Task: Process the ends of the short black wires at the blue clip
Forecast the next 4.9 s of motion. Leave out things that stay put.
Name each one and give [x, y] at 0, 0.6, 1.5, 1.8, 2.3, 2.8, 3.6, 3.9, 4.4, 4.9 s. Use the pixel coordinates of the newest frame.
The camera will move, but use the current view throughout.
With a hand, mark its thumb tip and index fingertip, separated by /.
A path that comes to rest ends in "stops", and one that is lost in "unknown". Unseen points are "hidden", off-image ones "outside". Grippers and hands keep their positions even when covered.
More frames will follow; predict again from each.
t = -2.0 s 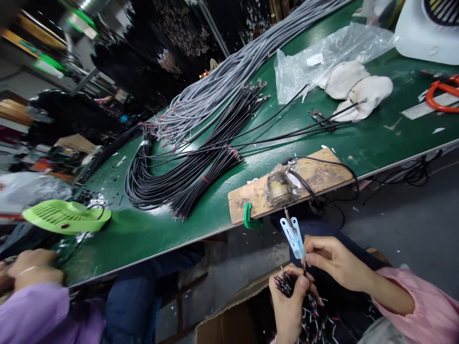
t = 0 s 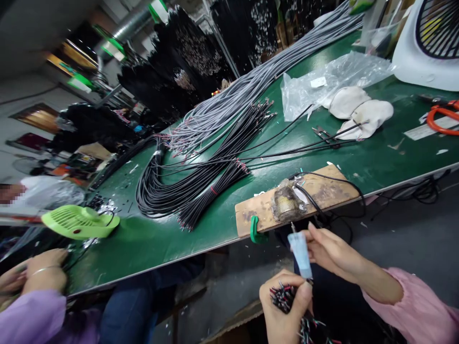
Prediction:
bundle of short black wires: [284, 298] [302, 301] [297, 305] [295, 310] [295, 305] [285, 308] [300, 302] [293, 305] [293, 311] [295, 311]
left hand: [307, 282]/[308, 289] [320, 289]/[310, 291] [319, 295]/[314, 306] [316, 303]/[311, 307] [311, 296]/[307, 296] [310, 294]/[308, 295] [317, 289]/[305, 288] [310, 288]/[307, 300] [311, 296]/[312, 311] [312, 296]/[314, 314]
right hand: [306, 227]/[299, 255] [306, 281]/[312, 291] [311, 289]/[312, 294] [313, 296]/[314, 300] [313, 284]/[316, 295] [298, 240]/[289, 257] [307, 291]/[307, 292] [306, 277]/[312, 291] [311, 280]/[309, 289] [315, 287]/[312, 296]

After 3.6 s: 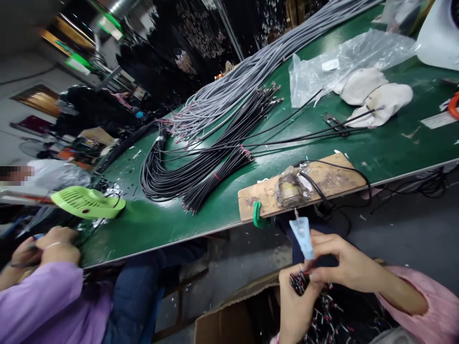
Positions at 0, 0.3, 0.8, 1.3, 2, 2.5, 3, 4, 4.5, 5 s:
bundle of short black wires: [300, 283] [293, 285] [293, 290] [295, 290] [294, 293] [284, 277] [289, 286] [292, 290] [289, 292] [286, 278]
left hand: [317, 272]/[304, 271] [310, 271]/[306, 281] [311, 278]/[311, 292] [312, 278]/[312, 294] [317, 286]/[313, 290] [310, 267]/[308, 271] [311, 274]/[305, 283] [308, 275]/[310, 287] [312, 285]/[309, 282] [306, 267]/[304, 269]
right hand: [307, 273]/[307, 274] [307, 260]/[312, 274] [312, 263]/[309, 271] [316, 270]/[312, 278] [313, 263]/[314, 276] [300, 221]/[293, 243] [311, 237]/[308, 249] [312, 267]/[314, 279] [309, 228]/[301, 244] [311, 214]/[302, 239]

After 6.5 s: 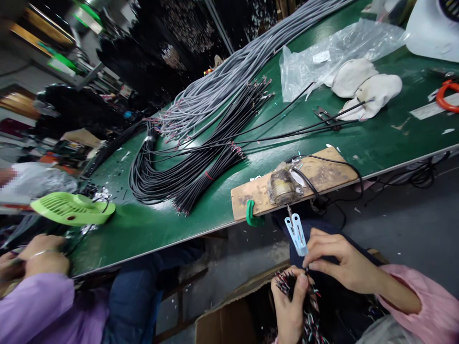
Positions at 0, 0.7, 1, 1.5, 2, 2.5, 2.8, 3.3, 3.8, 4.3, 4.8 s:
bundle of short black wires: [288, 285] [290, 287] [279, 287] [277, 278] [278, 273] [289, 276] [286, 278] [285, 280] [278, 288] [274, 276] [277, 277]
left hand: [302, 273]/[302, 281] [309, 278]/[313, 283] [304, 274]/[307, 277] [300, 264]/[306, 267] [299, 258]/[307, 273] [302, 266]/[296, 272] [303, 265]/[301, 275] [303, 270]/[306, 281] [305, 276]/[310, 278] [297, 266]/[303, 270] [299, 266]/[305, 275]
right hand: [308, 265]/[305, 270] [306, 257]/[306, 265] [295, 221]/[285, 241] [292, 215]/[286, 238] [299, 206]/[290, 236] [302, 260]/[302, 262] [298, 253]/[309, 266] [305, 260]/[304, 271] [294, 220]/[297, 240] [292, 215]/[286, 241] [308, 211]/[298, 233]

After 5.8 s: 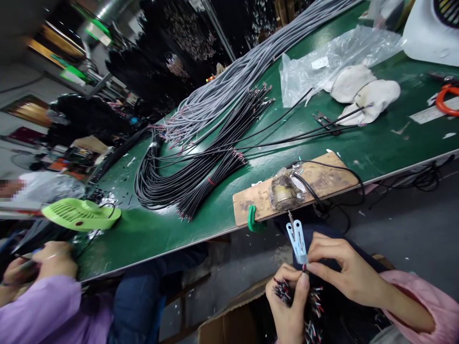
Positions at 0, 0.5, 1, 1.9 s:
left hand: [303, 275]/[306, 290] [304, 270]/[308, 282] [305, 276]/[307, 292] [309, 271]/[309, 274]
right hand: [305, 265]/[307, 276] [306, 260]/[309, 270] [302, 266]/[306, 274] [297, 229]/[292, 246]

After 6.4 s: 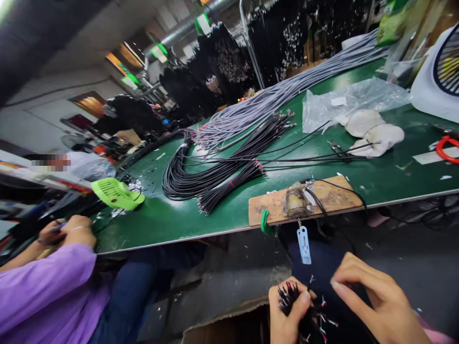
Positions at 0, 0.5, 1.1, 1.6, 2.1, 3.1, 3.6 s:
bundle of short black wires: [290, 298] [294, 305] [291, 296] [282, 291] [286, 279] [288, 295] [288, 294]
left hand: [306, 294]/[306, 304] [314, 296]/[314, 313] [309, 290]/[311, 302] [308, 286]/[306, 287] [310, 271]/[309, 275] [302, 286]/[304, 300] [303, 285]/[307, 300]
right hand: [334, 285]/[337, 295] [310, 287]/[312, 291] [314, 280]/[316, 290] [301, 233]/[296, 252] [311, 228]/[299, 246] [311, 276]/[316, 290] [314, 278]/[309, 282]

